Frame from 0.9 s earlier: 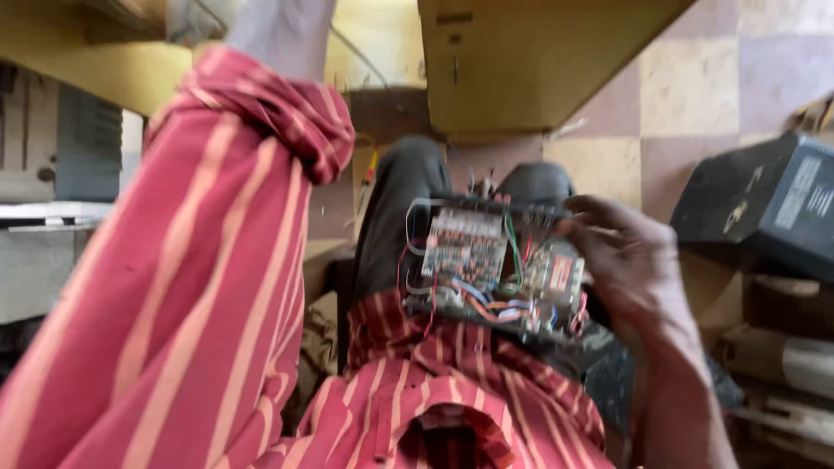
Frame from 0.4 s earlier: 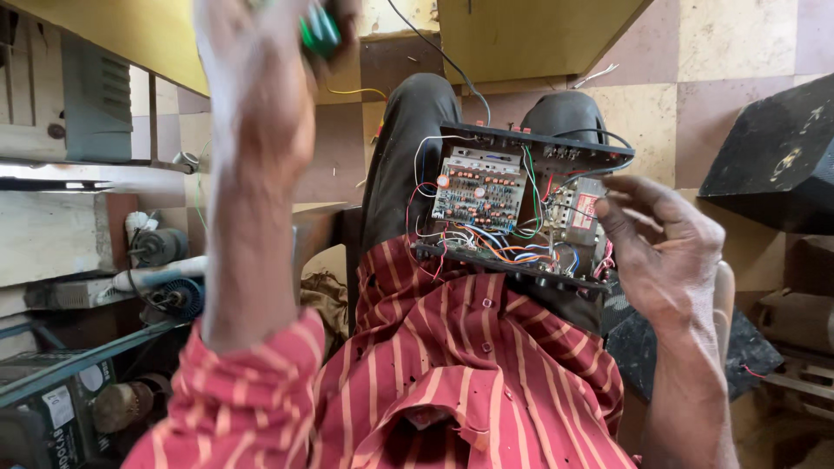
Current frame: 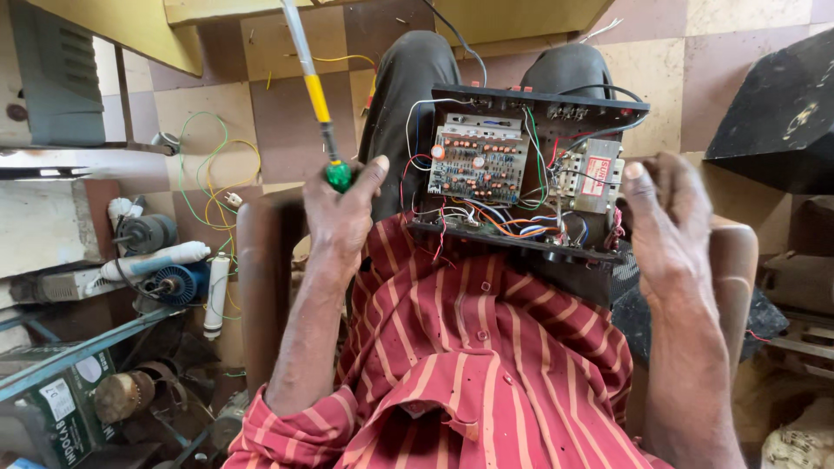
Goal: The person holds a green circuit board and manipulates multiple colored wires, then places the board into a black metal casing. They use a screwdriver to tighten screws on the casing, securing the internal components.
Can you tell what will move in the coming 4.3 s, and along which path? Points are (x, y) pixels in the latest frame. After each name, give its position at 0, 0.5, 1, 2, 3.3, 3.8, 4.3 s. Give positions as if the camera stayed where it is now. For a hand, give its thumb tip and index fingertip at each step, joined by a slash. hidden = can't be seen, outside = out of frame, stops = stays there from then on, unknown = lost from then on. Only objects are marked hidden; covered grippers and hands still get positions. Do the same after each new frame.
black metal amplifier casing with circuit board: (521, 175) (522, 176) (519, 175) (526, 293) (698, 290) (699, 280) (694, 283)
green-handled screwdriver with yellow shaft: (315, 94) (395, 63) (410, 48) (515, 47) outside (575, 174) (529, 204)
left hand: (376, 164)/(371, 180) (415, 125)/(411, 147) (432, 92)/(430, 110) (495, 207)/(495, 183) (733, 73)/(738, 118) (502, 199)/(490, 169) (453, 225)/(453, 185)
right hand: (635, 168)/(654, 151) (606, 171)/(607, 165) (608, 176)/(591, 166) (588, 242)/(569, 250) (768, 243)/(728, 217) (766, 231)/(730, 207) (761, 238)/(733, 210)

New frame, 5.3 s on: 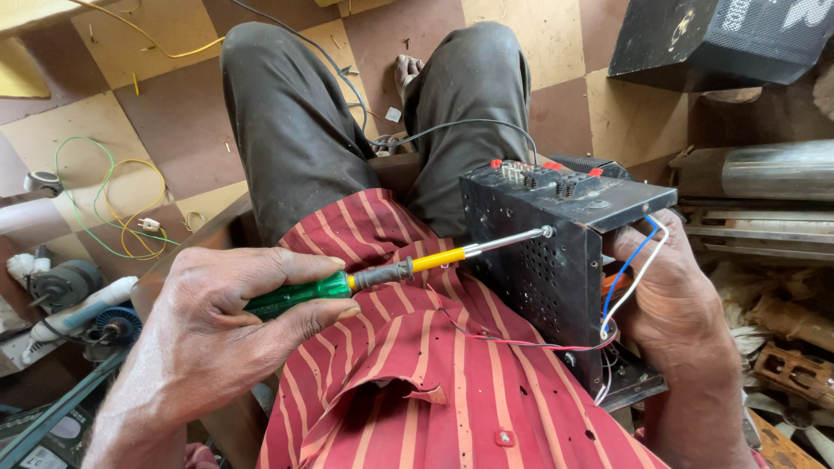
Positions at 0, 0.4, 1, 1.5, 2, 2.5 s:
green-handled screwdriver with yellow shaft: (407, 267) (403, 258) (403, 238) (401, 251) stops
left hand: (342, 308)/(337, 266) (330, 296)/(329, 251) (320, 268)/(330, 232) (348, 278)/(348, 255) (336, 296)/(342, 257) (336, 277)/(339, 260)

